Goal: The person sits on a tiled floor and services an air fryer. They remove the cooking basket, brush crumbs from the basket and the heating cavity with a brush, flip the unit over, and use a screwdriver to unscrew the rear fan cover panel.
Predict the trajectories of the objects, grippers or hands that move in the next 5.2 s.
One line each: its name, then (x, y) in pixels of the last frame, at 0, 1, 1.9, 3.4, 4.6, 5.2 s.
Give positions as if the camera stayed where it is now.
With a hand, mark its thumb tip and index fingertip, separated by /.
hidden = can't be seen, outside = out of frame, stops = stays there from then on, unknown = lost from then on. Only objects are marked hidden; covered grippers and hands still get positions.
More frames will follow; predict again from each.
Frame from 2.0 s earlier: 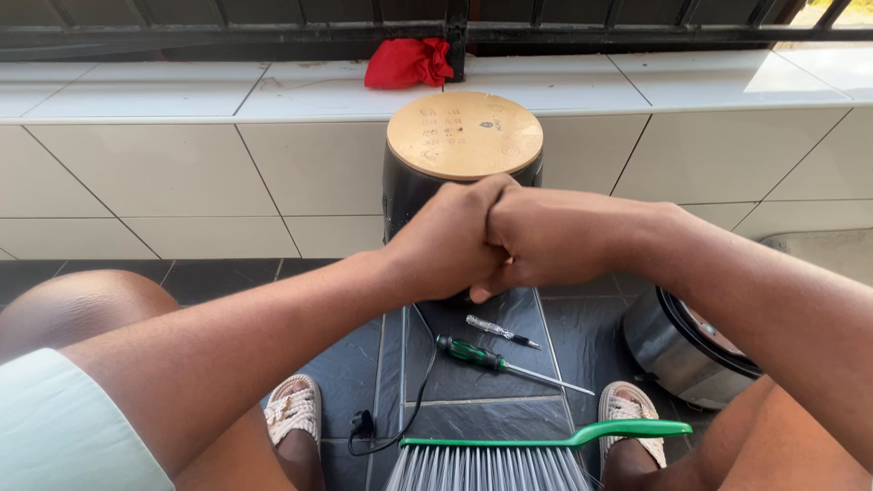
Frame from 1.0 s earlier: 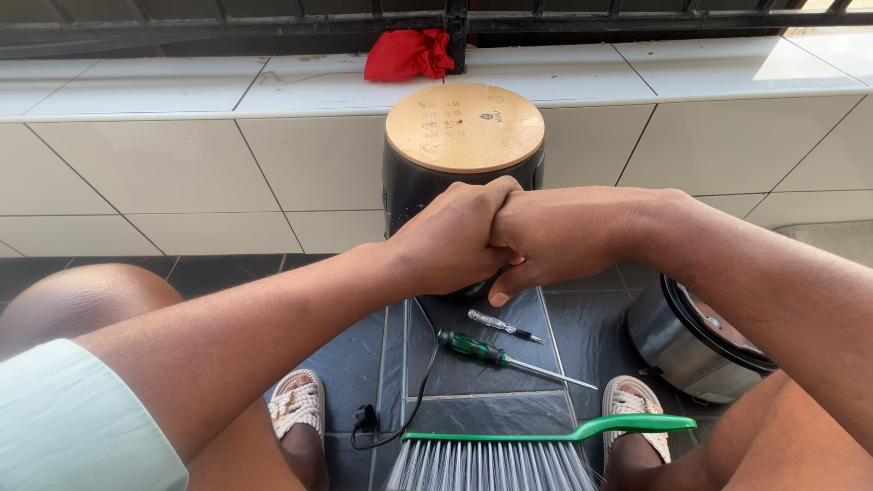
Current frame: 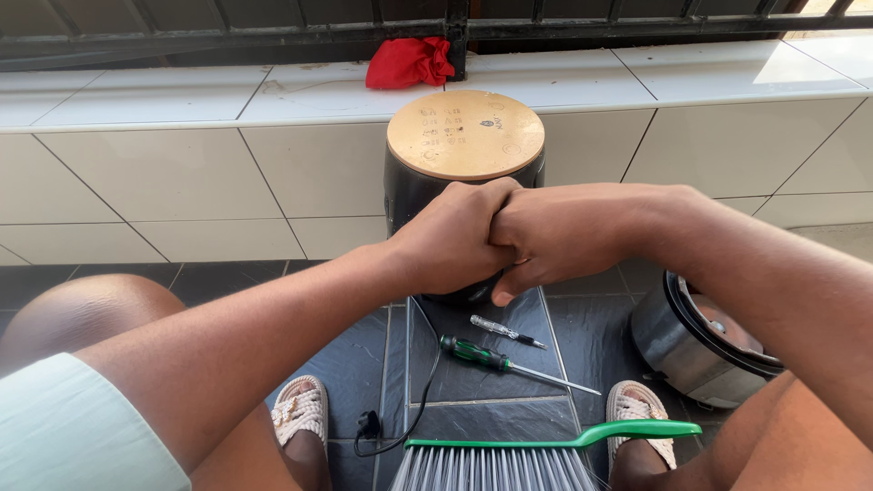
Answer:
black air fryer with wood-colored top: (461, 180) (461, 180) (461, 180) (461, 180) (465, 203) (468, 199)
left hand: (519, 257)/(527, 205) (501, 243)/(513, 201) (493, 251)/(504, 221) (356, 94)/(360, 146) (419, 157)/(405, 176) (425, 157)/(432, 186)
right hand: (503, 302)/(528, 276) (535, 261)/(512, 193) (536, 269)/(506, 211) (574, 88)/(571, 141) (545, 140)/(550, 155) (552, 260)/(567, 235)

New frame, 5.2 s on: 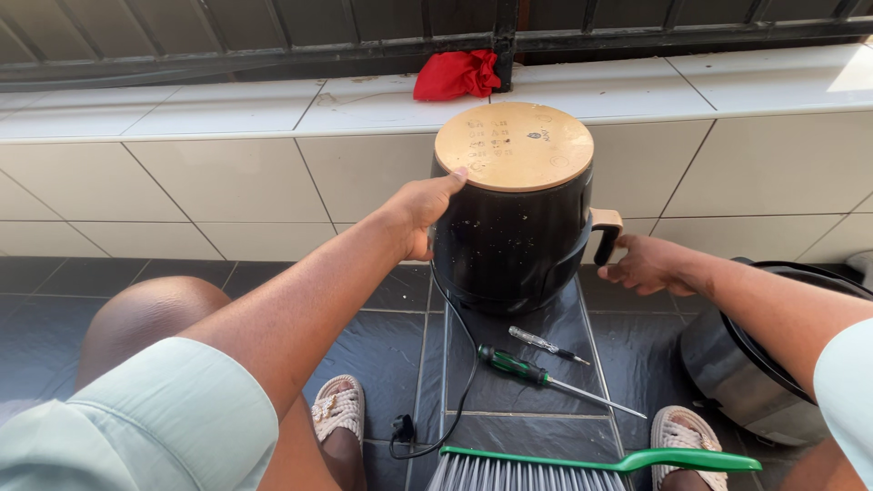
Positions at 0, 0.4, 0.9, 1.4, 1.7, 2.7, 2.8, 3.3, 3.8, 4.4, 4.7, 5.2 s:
black air fryer with wood-colored top: (513, 210) (512, 210) (510, 211) (507, 214) (500, 216) (494, 215) (492, 214) (491, 208) (490, 208) (491, 208) (490, 208) (484, 205)
black fryer basket with wood-colored handle: (555, 263) (552, 262) (551, 264) (541, 273) (525, 286) (509, 288) (508, 288) (503, 277) (502, 277) (522, 281) stops
left hand: (468, 167)/(473, 196) (470, 173)/(454, 198) (463, 176)/(444, 194) (438, 160)/(417, 184) (422, 149)/(398, 172) (439, 172)/(439, 162) (437, 170)/(440, 163) (434, 163)/(419, 142) (432, 157)/(407, 186) (431, 155)/(410, 186) (428, 169)/(416, 195) (455, 273)/(437, 281)
right hand: (595, 274)/(611, 250) (601, 248)/(614, 218) (591, 254)/(600, 202) (578, 277)/(593, 264) (566, 292)/(578, 290) (530, 321)/(559, 330) (524, 319)/(556, 328) (529, 302)/(560, 314) (532, 311)/(550, 301) (604, 320)/(599, 311) (592, 326)/(596, 311) (585, 317)/(587, 311)

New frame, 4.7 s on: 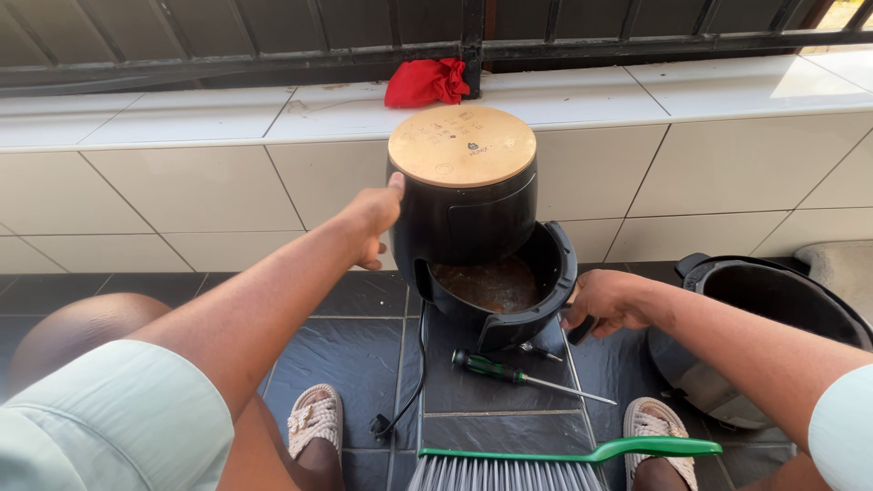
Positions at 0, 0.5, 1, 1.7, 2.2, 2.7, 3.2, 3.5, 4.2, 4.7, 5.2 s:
black fryer basket with wood-colored handle: (496, 284) (496, 283) (498, 288) (542, 284) (624, 289) (621, 281) (637, 232) (625, 209) (632, 150) (615, 50) (607, 45)
left hand: (401, 174)/(391, 200) (432, 277)/(415, 285) (443, 305)/(434, 302) (475, 309)/(474, 304) (488, 273)/(480, 278) (502, 278)/(492, 284) (553, 213)/(543, 209) (561, 219)/(550, 225) (555, 124)/(560, 180) (542, 121)/(547, 138) (501, 113)/(526, 116)
right hand: (566, 324)/(569, 309) (559, 315)/(561, 310) (570, 333)/(568, 321) (641, 305)/(641, 300) (739, 284)/(725, 258) (720, 269)/(722, 249) (746, 220)/(757, 251) (717, 208)/(713, 245) (616, 225)/(626, 246) (593, 220)/(631, 206) (576, 215)/(613, 198)

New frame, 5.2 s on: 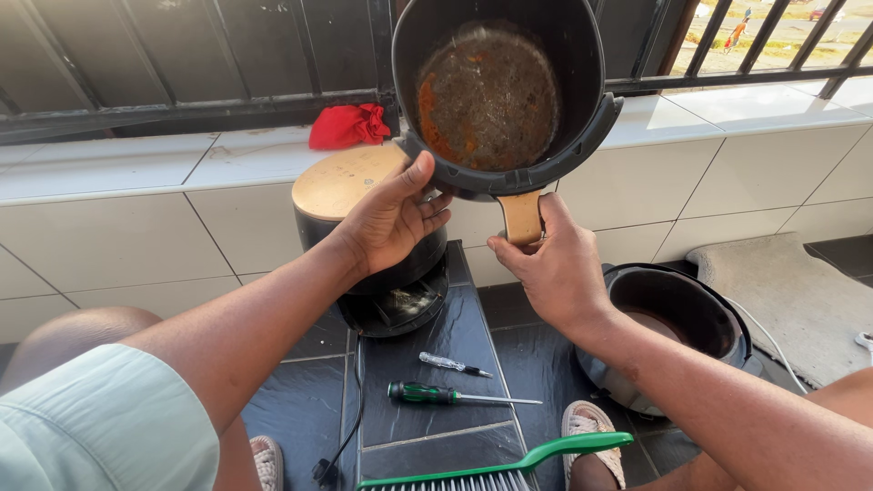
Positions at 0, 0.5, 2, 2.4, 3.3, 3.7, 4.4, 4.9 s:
black fryer basket with wood-colored handle: (496, 93) (501, 121) (536, 113) (520, 106) (468, 106) (323, 172) (238, 280) (249, 316)
left hand: (412, 153)/(441, 153) (355, 114)/(406, 140) (434, 154)/(436, 175) (430, 149)/(425, 176) (319, 107)/(385, 177) (187, 164)/(264, 197) (152, 236)/(167, 257) (149, 279)/(212, 291)
right hand: (490, 239)/(520, 222) (529, 208)/(529, 203) (568, 217)/(543, 221) (564, 222)/(543, 227) (524, 218)/(514, 211) (447, 219)/(438, 201) (362, 283)/(348, 285) (327, 323)/(344, 330)

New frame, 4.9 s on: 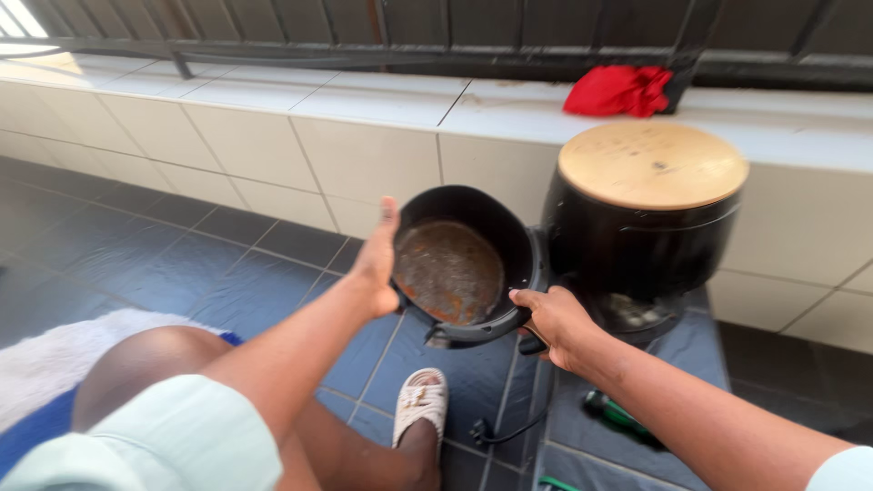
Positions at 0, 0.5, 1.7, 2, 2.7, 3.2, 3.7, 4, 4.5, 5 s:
black air fryer with wood-colored top: (638, 229) (638, 229) (638, 229) (638, 229) (628, 234) (642, 233) (629, 230) (634, 233) (656, 236) (674, 242)
black fryer basket with wood-colored handle: (461, 265) (453, 288) (491, 291) (507, 311) stops
left hand: (390, 203)/(425, 227) (434, 333)/(416, 345) (465, 340)/(457, 345) (478, 332)/(465, 341) (547, 177)/(539, 203) (573, 159)/(543, 188) (571, 161)/(533, 186) (578, 143)/(528, 157) (572, 121)/(545, 152) (613, 120)/(579, 151)
right hand: (513, 293)/(524, 304) (496, 330)/(519, 340) (504, 366)/(527, 347) (525, 352)/(530, 335) (722, 269)/(705, 273) (763, 217)/(733, 280) (743, 231)/(686, 278) (747, 208)/(683, 283) (755, 188)/(747, 238) (801, 199)/(730, 290)

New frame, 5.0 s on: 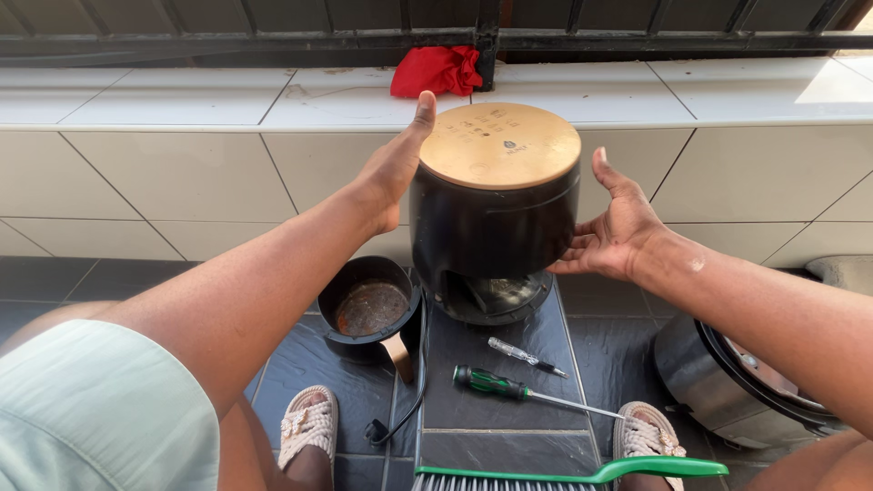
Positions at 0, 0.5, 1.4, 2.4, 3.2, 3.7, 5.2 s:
black air fryer with wood-colored top: (492, 213) (480, 215) (480, 210) (474, 200) (466, 216) (479, 211) (490, 215)
left hand: (431, 101)/(419, 134) (433, 134)/(412, 150) (439, 120)/(381, 141) (463, 179)/(474, 212) (399, 187)/(423, 197) (410, 179)/(436, 192) (412, 194)/(441, 194)
right hand: (599, 153)/(569, 240) (560, 189)/(544, 203) (555, 172)/(555, 169) (544, 169)/(531, 181) (542, 170)/(549, 186) (587, 116)/(589, 138) (598, 112)/(565, 167)

